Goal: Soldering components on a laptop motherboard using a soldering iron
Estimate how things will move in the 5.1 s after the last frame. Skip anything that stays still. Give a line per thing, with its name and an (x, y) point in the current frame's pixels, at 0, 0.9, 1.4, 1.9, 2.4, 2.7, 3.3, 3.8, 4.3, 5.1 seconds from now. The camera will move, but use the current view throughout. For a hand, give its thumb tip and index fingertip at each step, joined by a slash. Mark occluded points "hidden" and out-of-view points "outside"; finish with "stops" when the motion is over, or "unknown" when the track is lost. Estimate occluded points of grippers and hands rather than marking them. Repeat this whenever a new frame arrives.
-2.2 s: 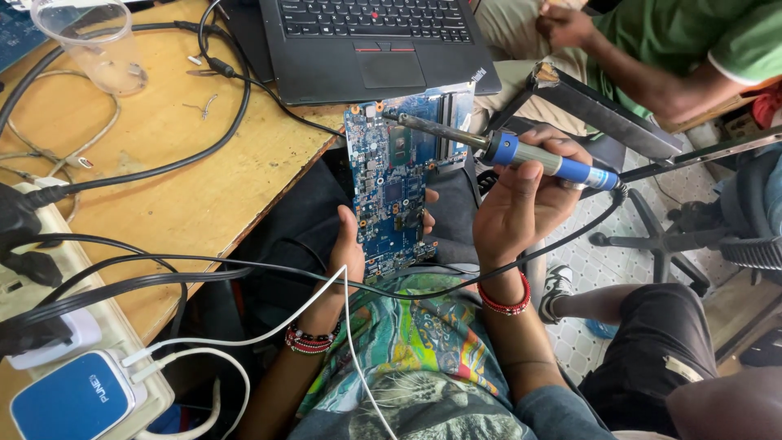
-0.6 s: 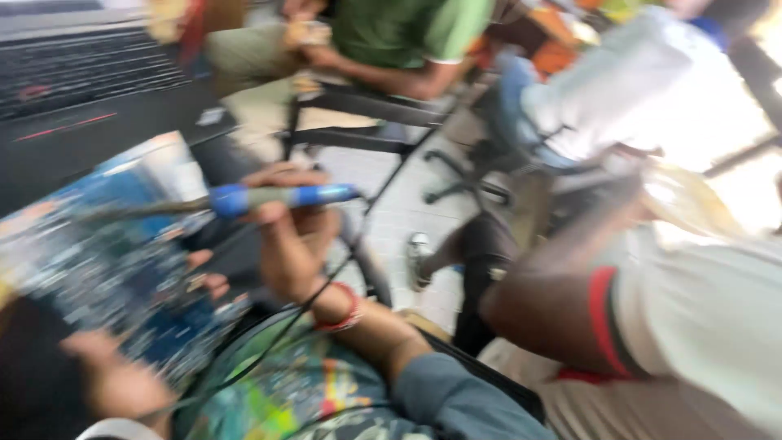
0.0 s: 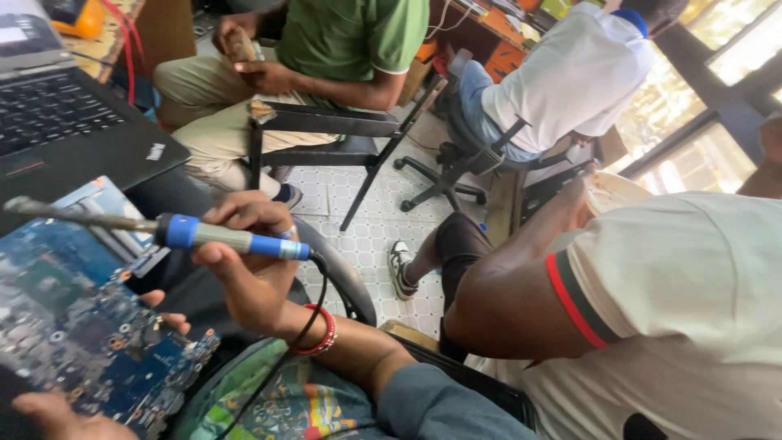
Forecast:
blue laptop motherboard: (83, 320) (71, 332) (34, 349) (36, 344) (43, 344) (54, 342) (65, 337) (60, 340) (71, 338) (54, 337)
blue-handled soldering iron: (178, 231) (167, 244) (159, 273) (157, 275) (152, 278) (161, 270) (171, 270) (164, 272) (169, 284) (151, 272)
left hand: (32, 394)/(114, 287) outside/(119, 307) outside/(100, 321) outside/(107, 321) outside/(118, 318) outside/(124, 315) outside/(122, 316) outside/(126, 316) outside/(124, 320) outside/(115, 318)
right hand: (207, 248)/(237, 229) (198, 258)/(230, 236) (195, 279)/(218, 255) (191, 277)/(215, 257) (185, 280)/(207, 259) (196, 269)/(214, 250) (207, 270)/(225, 252) (199, 273)/(219, 254) (199, 294)/(225, 272) (183, 270)/(202, 255)

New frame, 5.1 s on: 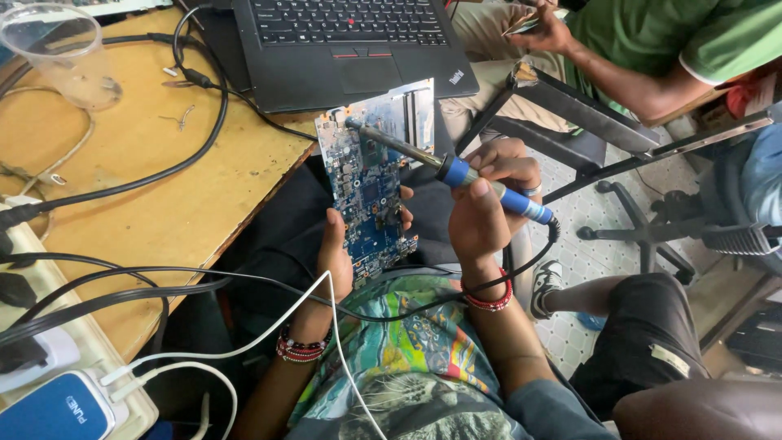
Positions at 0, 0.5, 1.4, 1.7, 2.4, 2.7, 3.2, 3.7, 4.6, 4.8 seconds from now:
blue laptop motherboard: (371, 181) (374, 181) (379, 180) (381, 181) (380, 180) (381, 179) (384, 180) stops
blue-handled soldering iron: (455, 171) (475, 161) (473, 167) (475, 169) (481, 174) (471, 175) (477, 175) stops
left hand: (320, 205)/(399, 190) (327, 211)/(398, 191) (338, 213)/(398, 196) (345, 212)/(392, 191) stops
right hand: (482, 182)/(490, 178) (512, 173)/(510, 170) (515, 169)/(509, 177) (515, 173)/(514, 182) (518, 180)/(518, 188) (508, 183)/(509, 186) (517, 186)/(518, 191) (515, 186)/(517, 192) (520, 187)/(525, 197) (514, 185)/(519, 193)

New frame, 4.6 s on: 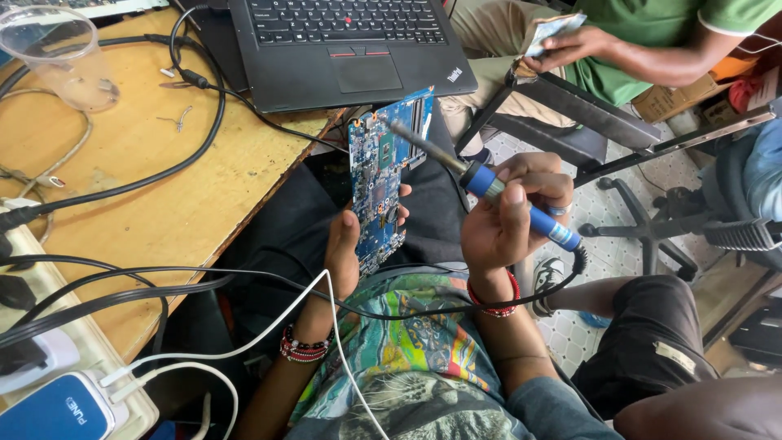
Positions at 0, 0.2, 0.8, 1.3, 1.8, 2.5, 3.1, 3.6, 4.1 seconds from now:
blue laptop motherboard: (384, 182) (386, 183) (384, 184) (385, 184) (387, 183) (387, 184) (389, 187) (396, 193) (393, 195)
blue-handled soldering iron: (479, 180) (474, 177) (478, 179) (486, 177) (485, 177) (480, 177) (482, 185) (488, 189) (516, 193)
left hand: (345, 215)/(392, 192) (345, 214)/(395, 193) (348, 215)/(393, 193) (353, 218)/(397, 192) (354, 219)/(401, 195) (353, 217)/(401, 194) (354, 220)/(401, 198) (353, 221)/(402, 202) (345, 217)/(411, 204)
right hand: (516, 188)/(522, 197) (510, 186)/(515, 193) (520, 189)/(519, 195) (525, 191)/(520, 192) (521, 190)/(517, 193) (517, 191)/(516, 195) (517, 198)/(517, 204) (522, 199)/(527, 208) (560, 214)/(559, 222)

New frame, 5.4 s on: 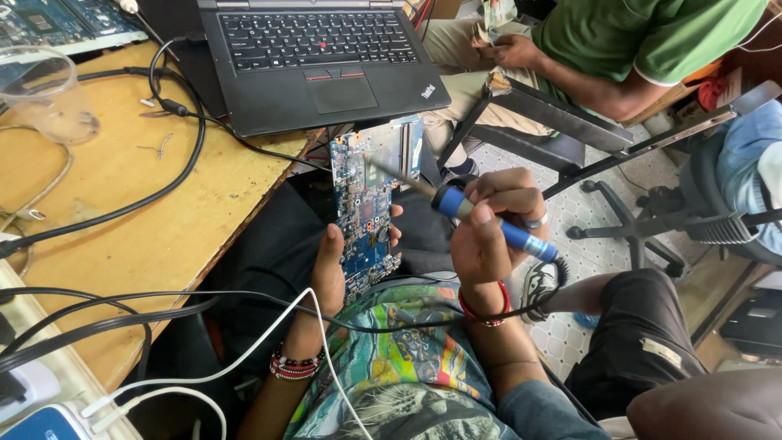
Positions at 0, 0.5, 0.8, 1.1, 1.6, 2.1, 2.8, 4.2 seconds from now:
blue laptop motherboard: (370, 207) (349, 194) (349, 197) (354, 198) (348, 201) (353, 201) stops
blue-handled soldering iron: (450, 202) (450, 171) (425, 182) (423, 187) (426, 183) (428, 185) stops
left hand: (322, 224)/(390, 210) (307, 223)/(375, 199) (308, 232)/(378, 205) (304, 229)/(384, 203) (320, 230)/(383, 203) (324, 230)/(385, 203) (315, 226)/(385, 210) (324, 222)/(380, 200)
right hand: (479, 207)/(492, 217) (475, 189)/(489, 184) (447, 200)/(466, 188) (445, 199)/(463, 190) (453, 191)/(469, 184) (456, 193)/(471, 187) (458, 193)/(473, 189) (458, 197)/(473, 193)

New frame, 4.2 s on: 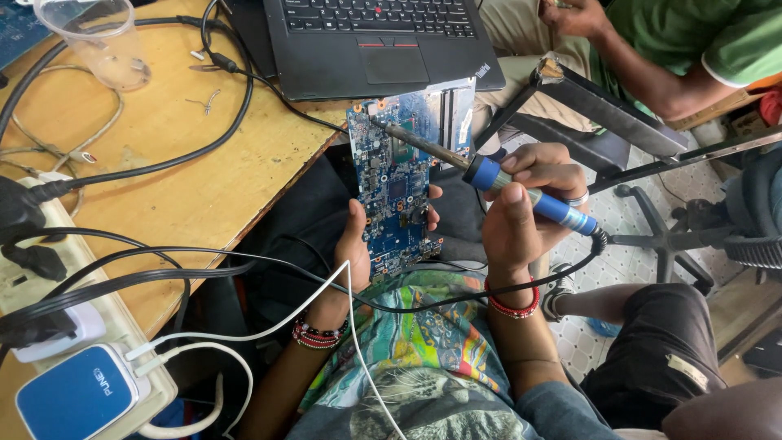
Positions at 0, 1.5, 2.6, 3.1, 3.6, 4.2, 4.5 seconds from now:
left hand: (365, 198)/(423, 181) (344, 200)/(425, 190) (364, 197)/(426, 181) (346, 197)/(426, 189) (374, 201)/(429, 179) (369, 197)/(421, 174) (369, 198)/(420, 172)

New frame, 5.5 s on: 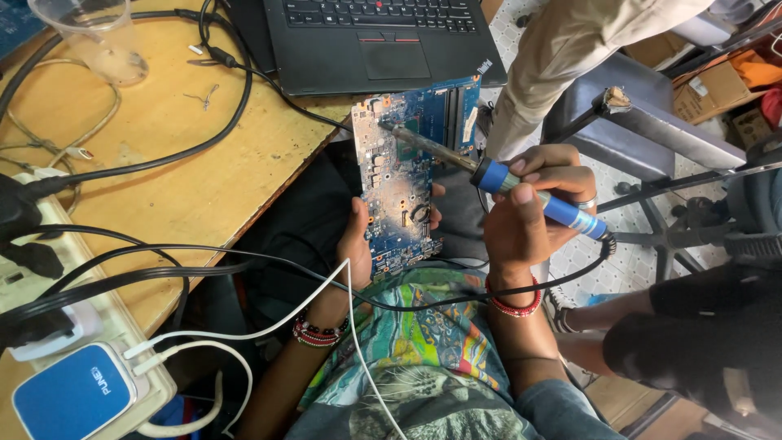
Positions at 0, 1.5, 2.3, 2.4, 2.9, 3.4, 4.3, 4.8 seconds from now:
left hand: (371, 203)/(418, 175) (383, 205)/(429, 173) (382, 206)/(430, 174) (381, 206)/(429, 174) (381, 208)/(431, 176) (380, 209)/(432, 177) (380, 217)/(432, 185) (380, 215)/(434, 184)

